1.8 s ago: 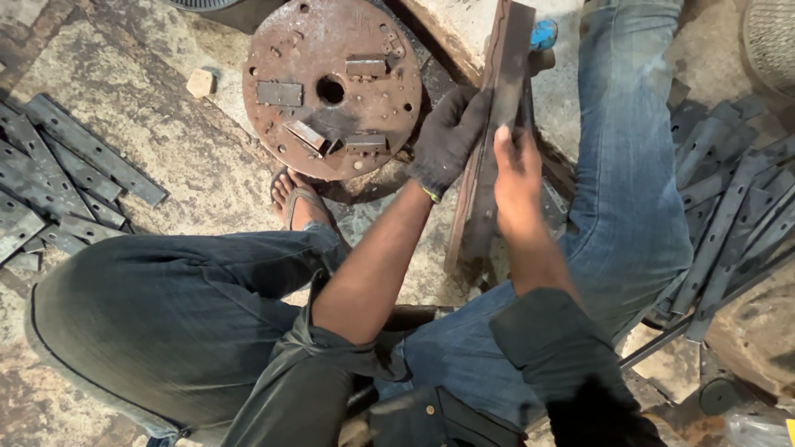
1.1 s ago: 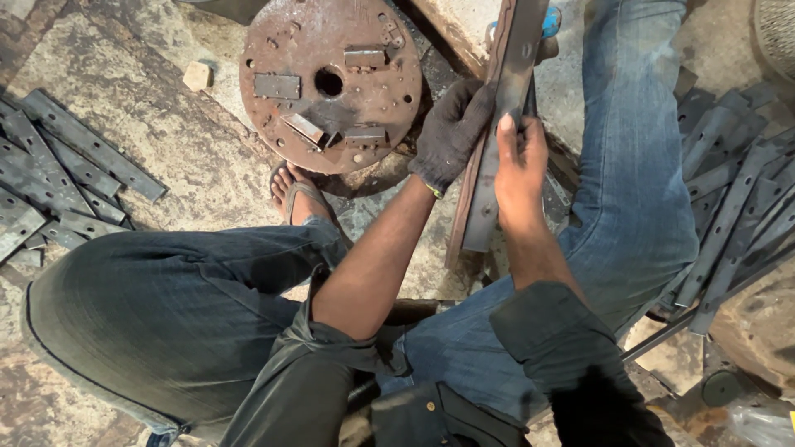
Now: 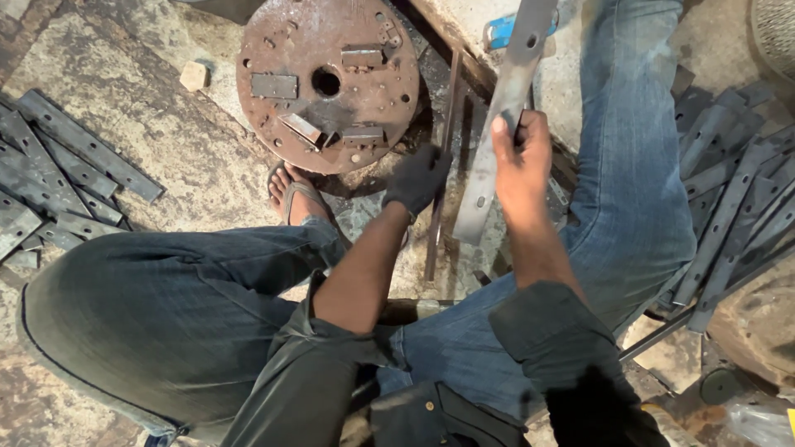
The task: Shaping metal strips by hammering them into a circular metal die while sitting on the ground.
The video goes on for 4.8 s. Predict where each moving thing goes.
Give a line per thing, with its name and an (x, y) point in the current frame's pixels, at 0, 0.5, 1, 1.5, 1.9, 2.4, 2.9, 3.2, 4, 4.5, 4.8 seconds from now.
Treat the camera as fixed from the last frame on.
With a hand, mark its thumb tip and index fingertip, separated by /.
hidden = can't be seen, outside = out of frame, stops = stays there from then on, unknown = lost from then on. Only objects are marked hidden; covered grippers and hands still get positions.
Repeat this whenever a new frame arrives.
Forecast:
flat gray metal strip with holes: (504, 112) (419, 125) (382, 95) (347, 97) (350, 100) (350, 101) (360, 99) (356, 102) (349, 113) stops
long rusty straight bar: (443, 161) (422, 193) (392, 184) stops
blue-headed hammer: (532, 70) (532, 70) (532, 70) (515, 54) (491, 58) (381, 41) (386, 56) (376, 79) (368, 68) (373, 76) (399, 27)
left hand: (450, 154)/(439, 154) (432, 158)/(430, 160) (386, 167)/(376, 165) (361, 161)/(363, 168) (361, 162)/(366, 173) (361, 163)/(364, 174) (366, 156)/(367, 163) (366, 157)/(367, 163) (360, 174)/(358, 180) (362, 176)/(364, 186) (362, 176)/(368, 189)
right hand: (497, 120)/(504, 123) (447, 147)/(464, 132) (392, 114)/(386, 98) (507, 120)/(530, 111) (479, 117)/(491, 119) (392, 118)/(416, 115) (399, 134)/(423, 132) (404, 151)/(424, 149) (395, 144)/(416, 137) (398, 148)/(421, 147) (394, 112)/(420, 108)

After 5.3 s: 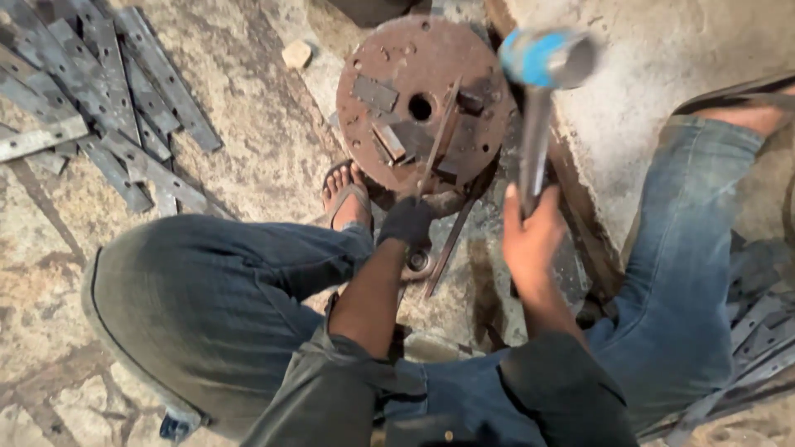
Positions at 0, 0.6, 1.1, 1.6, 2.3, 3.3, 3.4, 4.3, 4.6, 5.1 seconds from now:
flat gray metal strip with holes: (439, 139) (428, 139) (426, 141) (435, 135) (433, 139) (439, 131) (438, 134) (445, 136) (460, 135) (549, 161)
blue-headed hammer: (538, 112) (525, 110) (488, 114) (486, 115) (507, 108) (524, 101) (488, 106) (574, 127) (635, 163) (674, 167)
left hand: (426, 204)/(424, 209) (419, 220)/(417, 217) (418, 221)/(416, 216) (426, 193)/(419, 197) (423, 200)/(419, 209) (426, 194)/(425, 203) (422, 197)/(419, 204) (433, 203)/(424, 209) (446, 197)/(430, 202) (521, 228)/(498, 220)
right hand: (509, 188)/(533, 197) (501, 188)/(523, 191) (481, 188)/(501, 190) (480, 180)/(499, 184) (491, 179)/(509, 182) (495, 170)/(517, 168) (482, 174)/(498, 173) (534, 186)/(550, 198) (588, 205)/(614, 213) (539, 180)/(547, 179)

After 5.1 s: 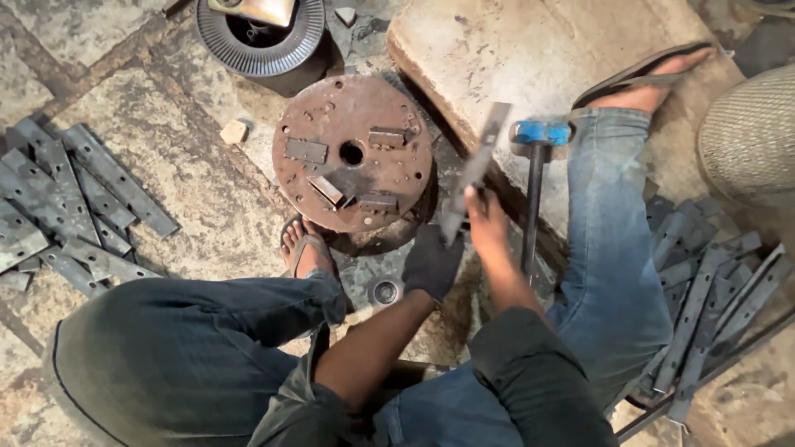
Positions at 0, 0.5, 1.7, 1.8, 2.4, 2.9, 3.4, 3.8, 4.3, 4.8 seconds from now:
flat gray metal strip with holes: (473, 174) (548, 192) (551, 193) (550, 196) (533, 196) (530, 191) (531, 193) (530, 193) (530, 192) (561, 189)
long rusty straight bar: (419, 252) (419, 252) (453, 249) (452, 249) (480, 164) (504, 171) (505, 173) (506, 173) (506, 173) (493, 172)
left hand: (462, 238)/(443, 236) (438, 250)/(419, 244) (458, 273)/(457, 254) (457, 269)/(455, 250) (495, 185)/(502, 163) (507, 193)/(510, 169) (513, 194)/(517, 172) (514, 195)/(519, 172) (517, 192)/(520, 171) (504, 179)/(514, 160)
right hand: (471, 192)/(482, 190) (557, 201)/(529, 205) (551, 200)/(536, 199) (554, 200)/(536, 205) (533, 196)/(522, 205) (529, 193)/(518, 197) (530, 191)/(519, 194) (528, 193)/(516, 197) (528, 192)/(518, 198) (574, 194)/(545, 185)

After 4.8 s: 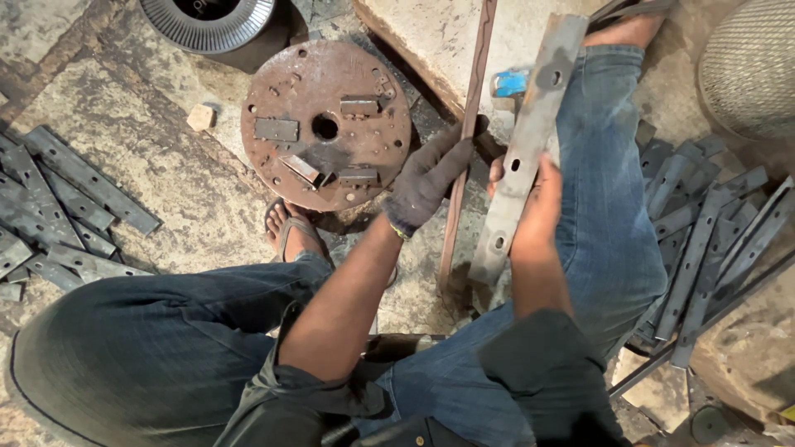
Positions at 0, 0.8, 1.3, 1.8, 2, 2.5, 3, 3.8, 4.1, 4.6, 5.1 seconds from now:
flat gray metal strip with holes: (528, 151) (497, 158) (500, 158) (499, 157) (499, 159) (500, 158) (499, 159) (514, 163) (497, 158) (486, 155) (493, 153)
long rusty straight bar: (467, 139) (476, 139) (478, 138) (479, 137) (479, 139) (479, 140) (478, 139) (471, 134) (485, 133) stops
left hand: (465, 146)/(478, 124) (475, 154)/(485, 134) (478, 154)/(486, 133) (475, 153)/(484, 132) (473, 157)/(482, 135) (475, 157)/(485, 140) (474, 155)/(484, 133) (468, 150)/(473, 127) (485, 164)/(472, 125) (478, 158)/(476, 124) (478, 161)/(471, 127)
right hand: (541, 155)/(512, 148) (496, 155)/(494, 157) (498, 153)/(496, 157) (498, 152)/(496, 156) (498, 153)/(495, 158) (497, 152)/(494, 156) (498, 152)/(495, 157) (531, 148)/(522, 136) (505, 157)/(501, 144) (491, 155)/(500, 136) (495, 155)/(501, 136)

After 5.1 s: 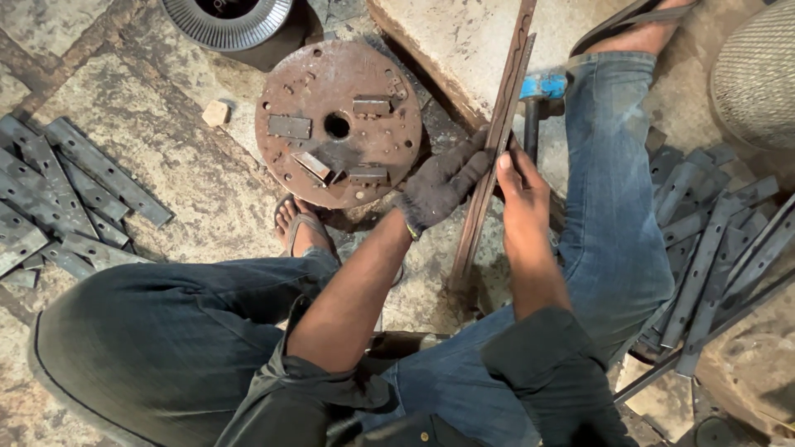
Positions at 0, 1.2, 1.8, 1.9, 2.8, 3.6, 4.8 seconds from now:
flat gray metal strip with holes: (499, 158) (499, 161) (506, 160) (504, 159) (503, 161) (497, 160) (468, 118)
long rusty straight bar: (493, 137) (493, 141) (494, 144) (495, 145) (493, 141) (485, 139) (437, 175)
left hand: (485, 164)/(479, 132) (487, 163)/(484, 133) (497, 169)/(483, 127) (495, 168)/(486, 127) (495, 168)/(488, 127) (490, 162)/(484, 126) (441, 150)/(466, 176)
right hand: (502, 160)/(508, 141) (500, 159)/(508, 141) (512, 158)/(512, 145) (507, 159)/(511, 141) (507, 158)/(508, 144) (500, 159)/(507, 140) (472, 116)/(486, 121)

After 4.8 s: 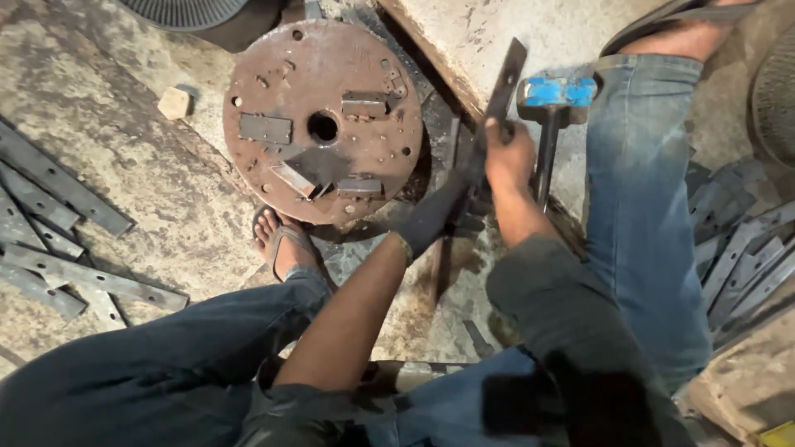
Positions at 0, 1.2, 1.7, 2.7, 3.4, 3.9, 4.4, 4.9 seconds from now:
flat gray metal strip with holes: (488, 127) (509, 91) (510, 93) (517, 67) (531, 51) (512, 79) (495, 119) (487, 150)
blue-headed hammer: (550, 132) (542, 109) (579, 92) (537, 101) (518, 119) (536, 100) (557, 95) (550, 87)
left hand: (458, 171)/(483, 196) (487, 122)/(475, 144) (473, 152)/(462, 168) (487, 113)/(470, 123) (488, 115)/(474, 134) (473, 156)/(469, 162) (461, 192)/(453, 217) (456, 220)/(454, 240)
right hand: (491, 122)/(505, 125) (519, 172)/(524, 183) (543, 146)/(548, 134) (523, 155)/(523, 171) (512, 169)/(513, 182) (520, 158)/(524, 165) (528, 157)/(523, 167) (523, 160)/(524, 165)

